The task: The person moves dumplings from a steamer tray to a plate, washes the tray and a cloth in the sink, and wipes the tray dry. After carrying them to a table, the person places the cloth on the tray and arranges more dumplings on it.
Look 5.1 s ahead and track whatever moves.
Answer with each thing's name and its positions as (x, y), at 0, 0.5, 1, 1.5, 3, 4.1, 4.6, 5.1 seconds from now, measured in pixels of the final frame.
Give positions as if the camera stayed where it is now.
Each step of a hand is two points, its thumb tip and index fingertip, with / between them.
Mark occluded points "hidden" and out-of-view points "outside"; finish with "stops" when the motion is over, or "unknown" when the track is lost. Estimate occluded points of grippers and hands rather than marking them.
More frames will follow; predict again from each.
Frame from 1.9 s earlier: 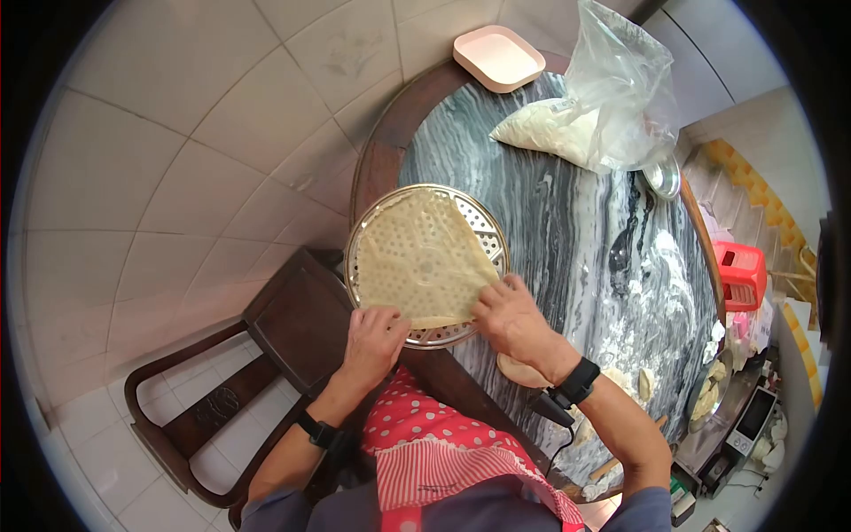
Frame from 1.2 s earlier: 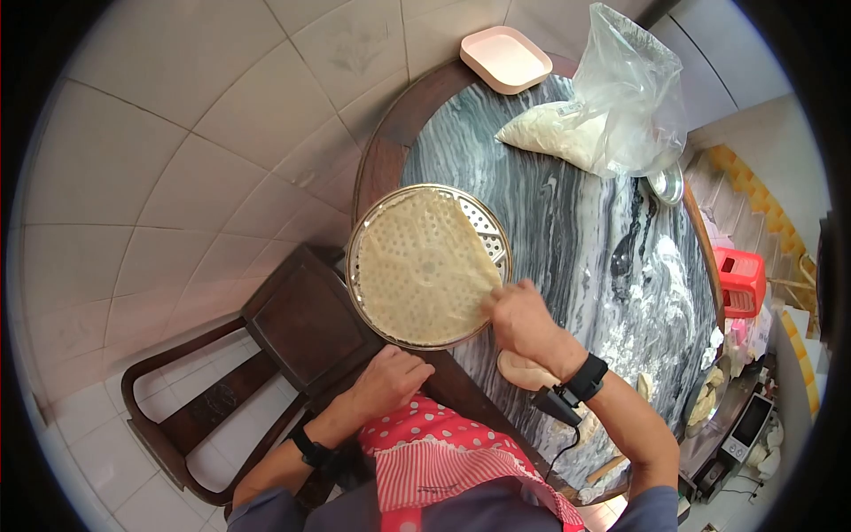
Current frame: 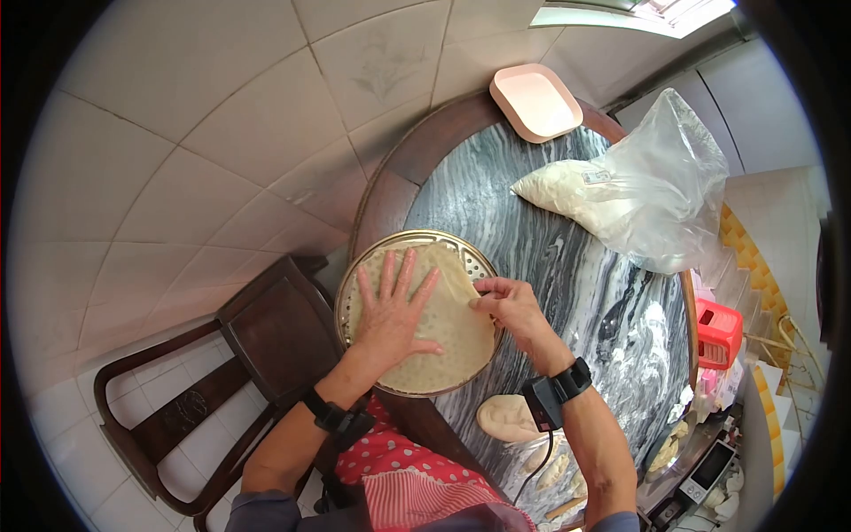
pleated dumpling: (544, 456) (544, 456) (544, 456) (544, 456) (544, 456) (561, 464) (556, 437) (576, 435)
left hand: (438, 352)/(437, 271) (447, 325)/(435, 251) (399, 366)/(400, 319) (375, 393)/(386, 379) (472, 424)/(492, 403) (341, 320)/(332, 308) (504, 456)/(530, 407) (557, 429)/(558, 362)
right hand: (475, 303)/(474, 292) (494, 284)/(502, 282) (475, 383)/(474, 376) (448, 395)/(447, 388) (638, 460)/(648, 448) (567, 469)/(569, 450) (578, 447)/(563, 413) (593, 444)/(578, 415)

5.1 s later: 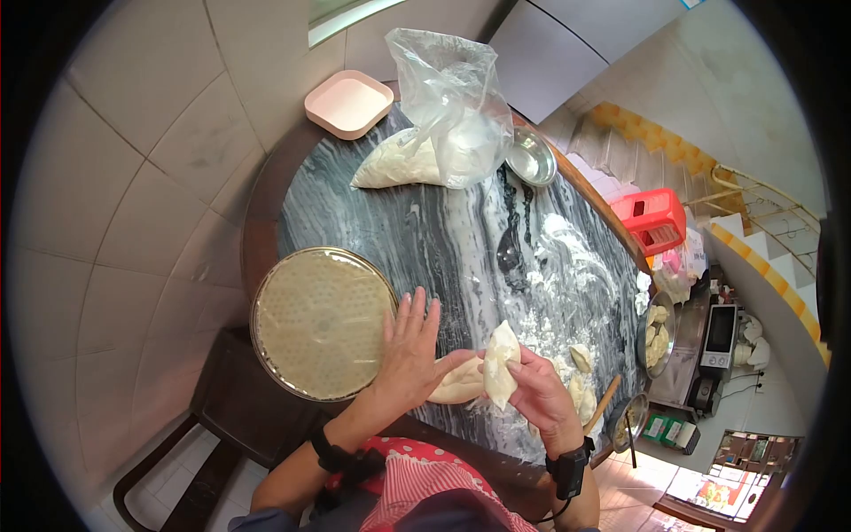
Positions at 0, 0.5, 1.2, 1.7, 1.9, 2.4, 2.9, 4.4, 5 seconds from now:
pleated dumpling: (500, 364) (439, 304) (335, 273) (349, 278) stops
pleated dumpling: (539, 411) (539, 411) (539, 411) (539, 411) (539, 411) (539, 411) (541, 405) (573, 422) (384, 369)
left hand: (473, 366)/(443, 306) (396, 395)/(385, 359) (273, 386)/(266, 373) (262, 374)/(251, 358) (326, 351)/(308, 312) (368, 326)/(367, 277) (487, 386)/(491, 346) (569, 454)/(574, 402) (367, 360)/(374, 343)
right hand: (512, 364)/(488, 344) (431, 317)/(433, 290) (340, 287)/(329, 259) (456, 288)/(461, 261) (529, 334)/(535, 315) (573, 421)/(581, 412) (538, 414)/(555, 399) (584, 426)/(572, 407) (408, 395)/(409, 347)

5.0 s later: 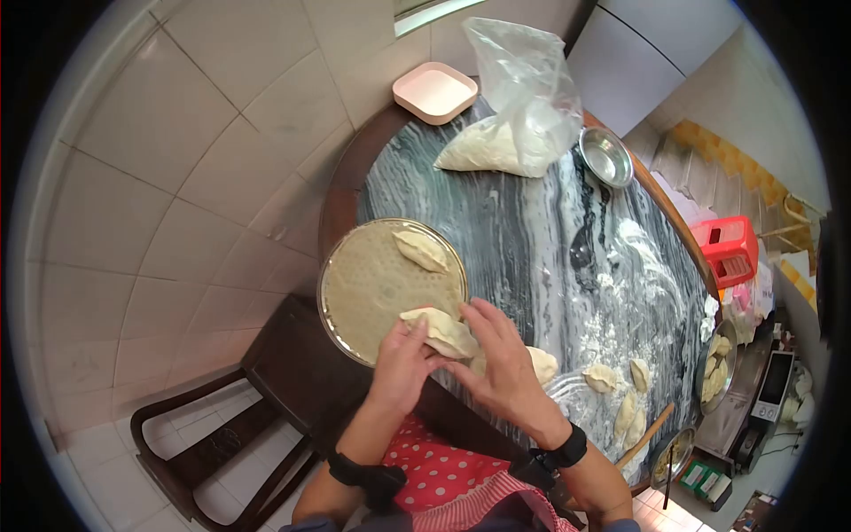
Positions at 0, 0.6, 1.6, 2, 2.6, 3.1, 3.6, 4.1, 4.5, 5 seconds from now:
pleated dumpling: (440, 332) (448, 305) (441, 303) (441, 303) (442, 311) (442, 306) stops
pleated dumpling: (625, 414) (625, 414) (625, 414) (625, 414) (625, 414) (627, 410) (635, 413) (631, 432) (627, 444) (585, 401)
left hand: (425, 321)/(435, 308) (439, 286)/(445, 280) (438, 289)/(439, 274) (426, 293)/(429, 274) (432, 296)/(436, 279) (524, 338)/(526, 308) (620, 427)/(622, 411) (629, 452)/(635, 407) (634, 436)/(633, 398) (591, 381)/(591, 372)
right hand: (459, 363)/(468, 311) (445, 333)/(465, 308) (431, 334)/(452, 314) (459, 350)/(471, 329) (551, 397)/(554, 382) (624, 419)/(642, 410) (645, 416)/(638, 408) (649, 432)/(638, 417) (644, 442)/(631, 429) (589, 431)/(609, 395)

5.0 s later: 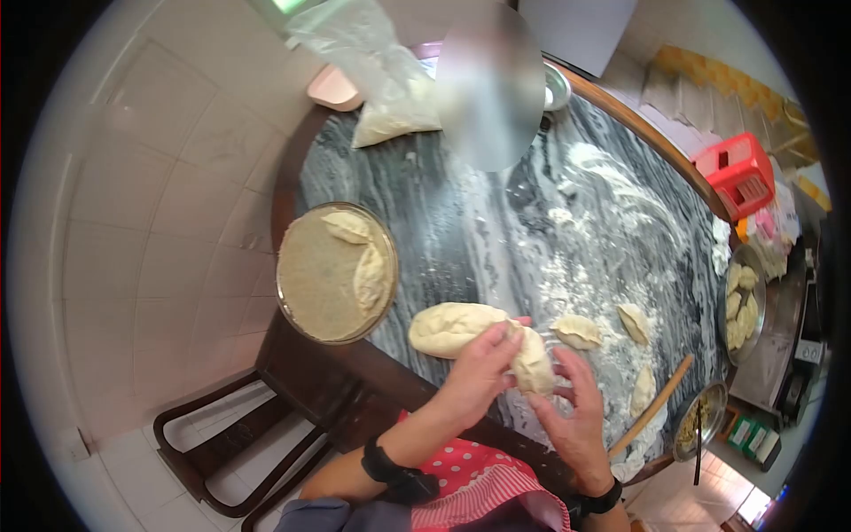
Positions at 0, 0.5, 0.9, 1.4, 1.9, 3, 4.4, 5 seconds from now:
pleated dumpling: (531, 360) (332, 300) (315, 257) (313, 247) (312, 239) stops
left hand: (517, 333)/(529, 323) (316, 276)/(331, 270) (295, 244)/(307, 234) (297, 233)/(305, 230) (299, 230)/(301, 225) (297, 233)/(296, 222) (283, 257)/(285, 248) (292, 249)/(303, 246)
right hand: (532, 398)/(552, 351) (328, 332)/(342, 307) (309, 277)/(322, 251) (310, 259)/(319, 237) (315, 252)/(318, 229) (325, 252)/(324, 242) (371, 214)/(364, 194) (639, 377)/(655, 370)

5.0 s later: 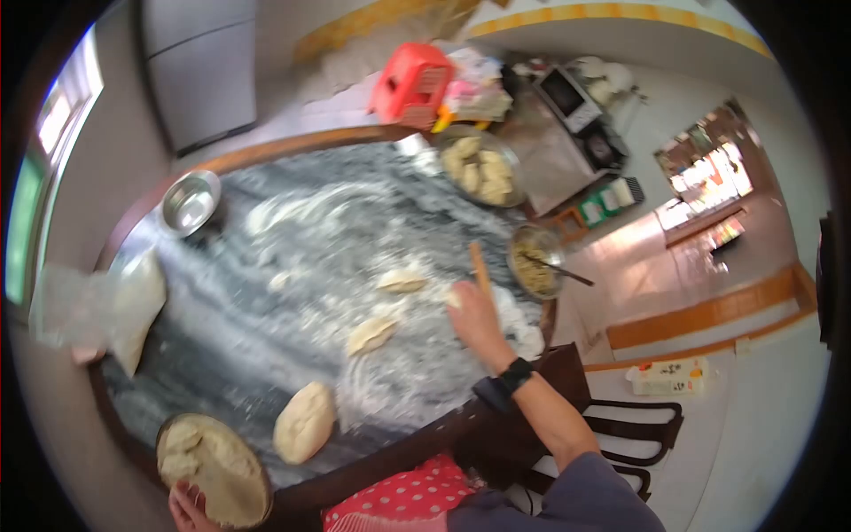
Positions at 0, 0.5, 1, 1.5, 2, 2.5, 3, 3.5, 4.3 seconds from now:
pleated dumpling: (453, 298) (474, 300) (493, 324) (479, 342) (452, 345) (422, 357) (313, 447) (193, 507) (189, 492)
left hand: (173, 489)/(176, 480) (360, 374)/(353, 364) (493, 345)/(466, 321) (498, 358)/(457, 326) (437, 337)/(436, 327) (408, 353)/(402, 337) (298, 452)/(295, 430) (181, 511)/(182, 501) (177, 493)/(174, 487)
right hand: (442, 308)/(448, 290) (469, 313)/(470, 295) (492, 313)/(471, 312) (483, 329)/(463, 333) (457, 357)/(454, 323) (453, 375)/(449, 333) (344, 453)/(316, 422) (213, 512)/(189, 496) (203, 500)/(183, 483)

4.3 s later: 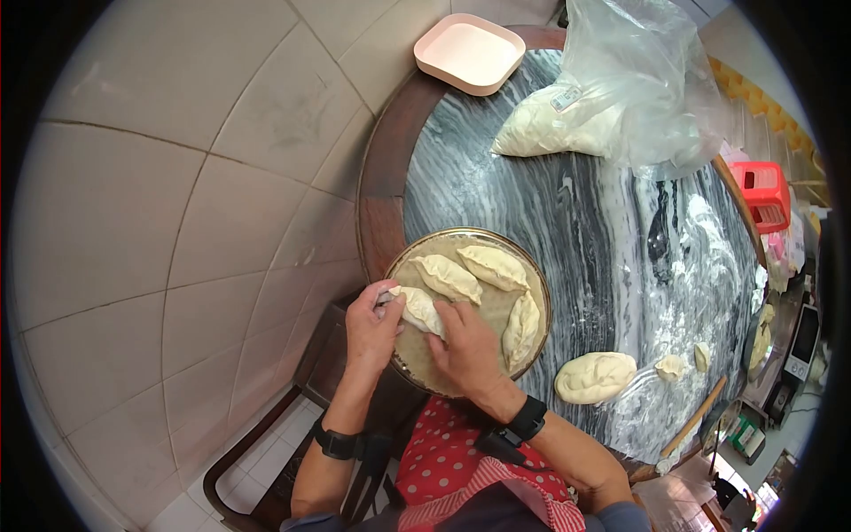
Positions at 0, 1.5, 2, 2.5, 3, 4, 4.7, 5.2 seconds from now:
pleated dumpling: (670, 367) (665, 366) (670, 395) (675, 418) (689, 420) (642, 410) (459, 377) (481, 329)
left hand: (402, 297)/(397, 283) (668, 397)/(665, 371) (678, 397)/(665, 379) (697, 398)/(691, 391) (704, 414)/(703, 406) (653, 399)/(658, 390) (465, 381)/(463, 356) (487, 345)/(479, 308)
right hand: (433, 337)/(439, 304) (667, 384)/(683, 362) (690, 400)/(677, 394) (687, 434)/(684, 420) (691, 439)/(708, 420) (657, 452)/(684, 421) (470, 417)/(480, 378) (555, 408)/(560, 383)

